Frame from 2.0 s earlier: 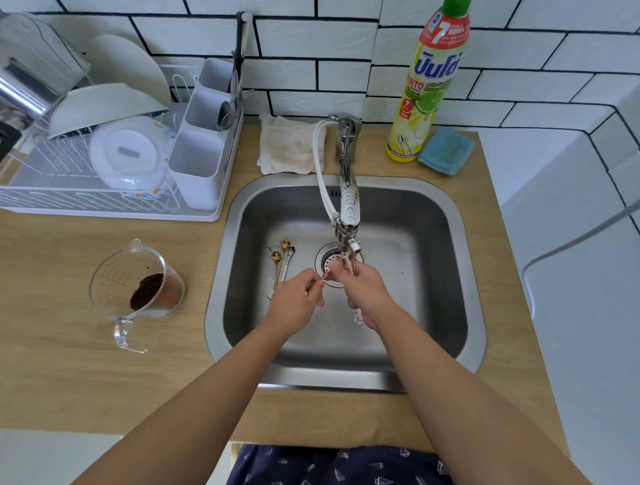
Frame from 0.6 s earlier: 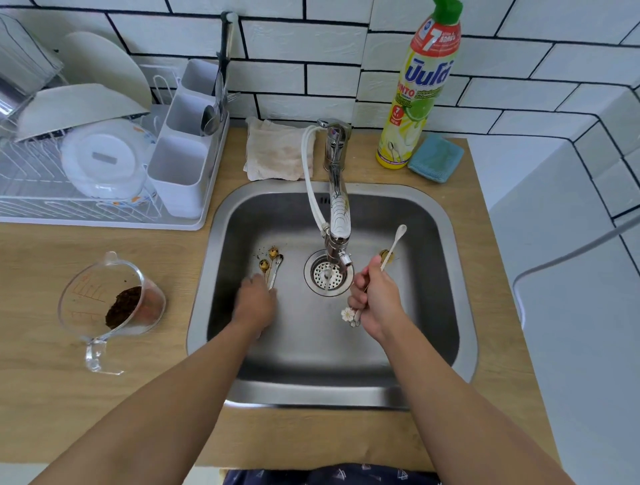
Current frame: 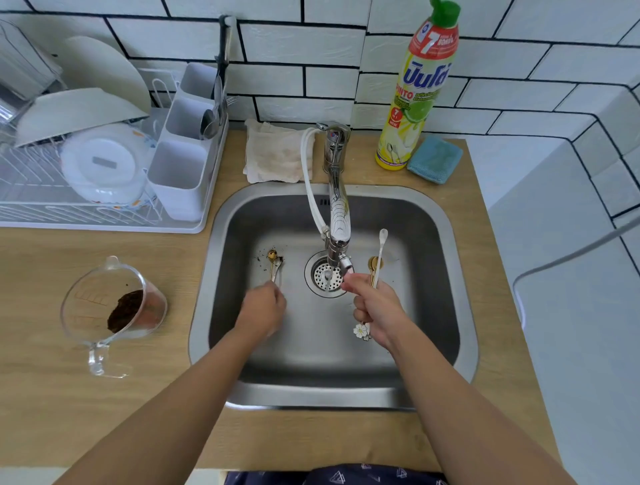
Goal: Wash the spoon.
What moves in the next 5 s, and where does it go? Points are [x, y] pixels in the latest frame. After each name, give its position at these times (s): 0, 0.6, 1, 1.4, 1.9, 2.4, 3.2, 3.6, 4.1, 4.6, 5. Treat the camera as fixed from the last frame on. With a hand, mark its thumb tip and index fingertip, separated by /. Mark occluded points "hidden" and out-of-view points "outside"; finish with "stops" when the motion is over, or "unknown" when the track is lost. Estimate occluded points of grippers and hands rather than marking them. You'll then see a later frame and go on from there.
bunch of small flower-handled spoons: [373, 283] [349, 284] [348, 284] [351, 284] [346, 288] [351, 282] [343, 292] [350, 287] [350, 283] [345, 289] [353, 277]
small gold spoon: [273, 280] [313, 291] [315, 292] [316, 292] [316, 291] [319, 303] [316, 296] [314, 297] [317, 296] [314, 294] [311, 299]
left hand: [277, 292]/[276, 297] [316, 295]/[315, 305] [319, 298]/[317, 310] [319, 294]/[319, 306] [320, 297]/[319, 308] [322, 299]/[326, 315] [315, 297]/[319, 317] [311, 297]/[309, 317] [317, 293]/[322, 305] [311, 301]/[320, 316] [313, 299]/[316, 316]
right hand: [344, 277]/[347, 281] [316, 279]/[326, 271] [331, 267]/[325, 278] [332, 266]/[325, 273] [323, 274]/[324, 279] [329, 269]/[327, 279] [315, 281]/[321, 277] [327, 270]/[325, 278] [328, 266]/[325, 272] [322, 270]/[320, 283] [323, 267]/[322, 275]

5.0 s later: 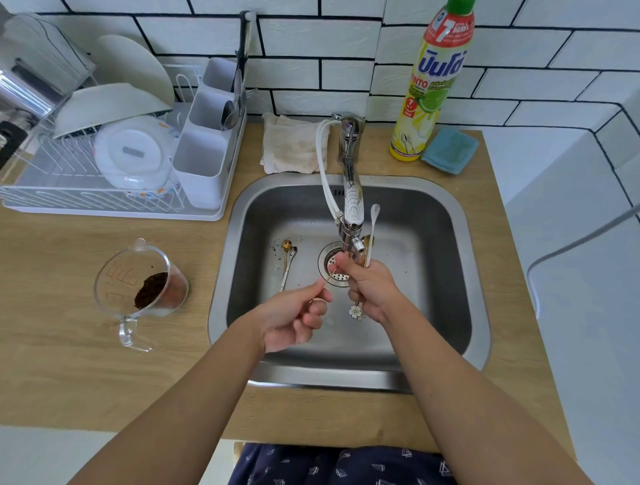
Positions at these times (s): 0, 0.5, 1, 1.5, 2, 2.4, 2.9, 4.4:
bunch of small flower-handled spoons: [366, 264] [361, 274] [405, 259] [399, 258] [392, 254] [391, 253] [380, 256] [362, 269]
small gold spoon: [325, 283] [324, 280] [380, 252] [371, 253] [362, 251] [357, 252] [351, 255] [332, 273]
left hand: [326, 284]/[330, 300] [318, 276]/[320, 300] [357, 254]/[363, 258] [346, 256]/[354, 265] [344, 252]/[343, 276] [338, 244]/[332, 273] [343, 251]/[351, 272] [327, 269]/[334, 292]
right hand: [336, 254]/[336, 262] [335, 265]/[331, 273] [388, 245]/[377, 249] [376, 244]/[368, 252] [365, 241]/[366, 254] [359, 242]/[359, 250] [345, 251]/[347, 255] [330, 262]/[331, 268]

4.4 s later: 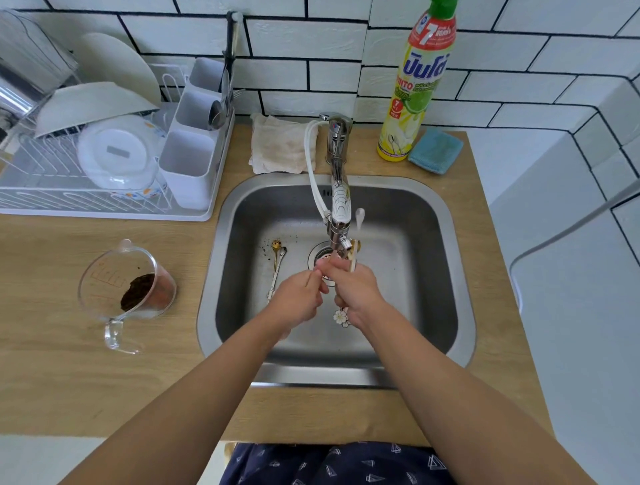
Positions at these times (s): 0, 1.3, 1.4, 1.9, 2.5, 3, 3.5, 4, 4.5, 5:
bunch of small flower-handled spoons: [351, 268] [354, 268] [349, 275] [351, 270] [350, 265] [357, 255] [361, 255] [346, 267] [369, 254] [381, 267]
small gold spoon: [321, 272] [323, 282] [321, 284] [321, 283] [319, 279] [326, 276] [322, 278] [320, 272] [355, 271] hidden
left hand: [316, 268]/[323, 291] [321, 287]/[324, 303] [319, 288]/[321, 303] [317, 288]/[315, 303] [318, 284]/[320, 299] [323, 275]/[321, 297] [320, 276]/[316, 293] [318, 274]/[323, 291] [349, 290]/[335, 289] [270, 289]/[266, 283]
right hand: [319, 261]/[320, 267] [329, 260]/[335, 262] [315, 269]/[326, 269] [320, 267]/[330, 260] [336, 252]/[327, 256] [330, 252]/[338, 256] [342, 245]/[333, 251] [324, 254]/[322, 265] [354, 245]/[344, 255] [369, 252]/[360, 259]

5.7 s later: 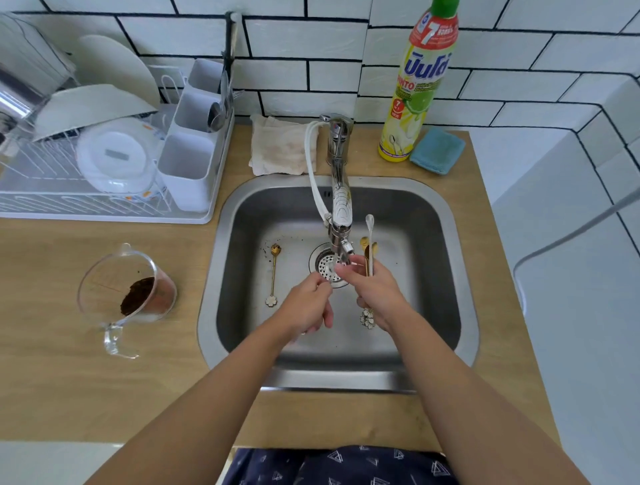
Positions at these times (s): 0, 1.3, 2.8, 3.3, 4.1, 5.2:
bunch of small flower-handled spoons: [369, 272] [355, 270] [353, 271] [354, 265] [351, 268] [391, 252]
small silver spoon: [325, 282] [321, 286] [317, 285] [319, 284] [321, 285] [355, 254]
left hand: [325, 284]/[330, 291] [314, 292]/[321, 303] [313, 284]/[318, 302] [316, 285]/[318, 306] [318, 288]/[320, 306] [329, 262]/[337, 278]
right hand: [336, 265]/[347, 262] [333, 252]/[329, 258] [326, 259]/[330, 259] [331, 256]/[336, 260] [332, 253]/[329, 260] [374, 240]/[373, 250]

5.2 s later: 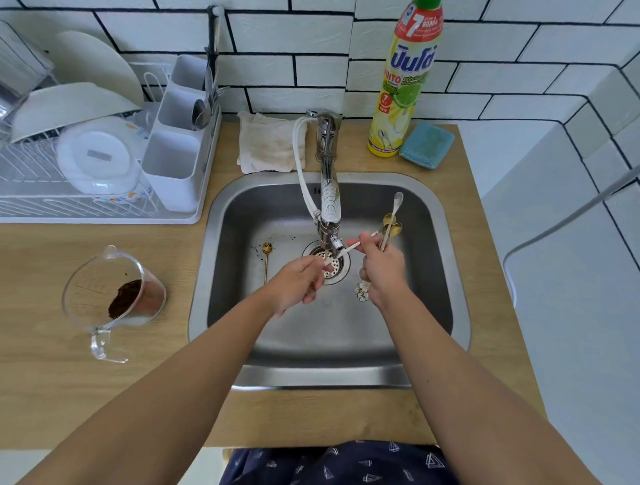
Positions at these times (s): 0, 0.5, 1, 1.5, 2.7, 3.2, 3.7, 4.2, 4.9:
bunch of small flower-handled spoons: [382, 247] [379, 246] [382, 243] [352, 262] [360, 254] [348, 260] [347, 262] [340, 269] [328, 271]
small silver spoon: [346, 250] [348, 245] [351, 242] [325, 263] [312, 280] [313, 282] [308, 279] [308, 280] [305, 273]
left hand: [320, 259]/[329, 274] [317, 257]/[317, 280] [329, 255]/[332, 272] [316, 273]/[324, 279] [304, 284]/[305, 302] [302, 291]/[309, 303] [303, 274]/[298, 298] [311, 279]/[306, 294] [310, 275]/[302, 288]
right hand: [365, 236]/[364, 245] [352, 234]/[354, 243] [357, 228]/[355, 240] [320, 260]/[322, 261] [330, 252]/[344, 240] [331, 251]/[324, 261] [328, 249]/[320, 258] [313, 258]/[321, 263] [308, 262]/[310, 273]

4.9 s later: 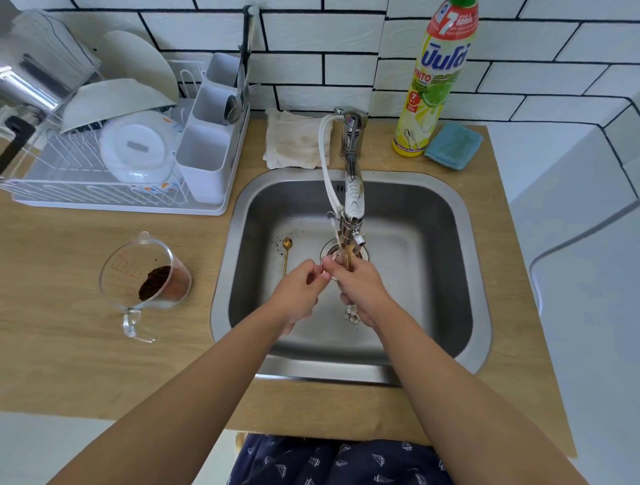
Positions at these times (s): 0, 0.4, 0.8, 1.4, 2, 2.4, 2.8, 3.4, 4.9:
bunch of small flower-handled spoons: [347, 268] [390, 254] [401, 245] [394, 255] [400, 261] [380, 272] [365, 263] stops
small silver spoon: [325, 268] [374, 245] [389, 233] [392, 253] [400, 256] [378, 268] hidden hidden hidden
small gold spoon: [285, 268] [285, 268] [285, 268] [285, 268] [294, 266] [339, 286] [336, 274] [335, 273] [334, 283]
left hand: [329, 270]/[322, 282] [342, 243]/[338, 267] [347, 252]/[355, 257] [349, 267]/[349, 285] [290, 276]/[285, 274] [337, 296]/[342, 300] [333, 282]/[342, 288] [333, 282]/[343, 285] [337, 278]/[344, 286]
right hand: [328, 257]/[329, 269] [367, 240]/[363, 247] [379, 230]/[379, 237] [391, 237]/[378, 257] [384, 249]/[382, 256] [349, 270]/[360, 259] [332, 263]/[343, 255] [351, 244]/[342, 249] [337, 255]/[343, 255]

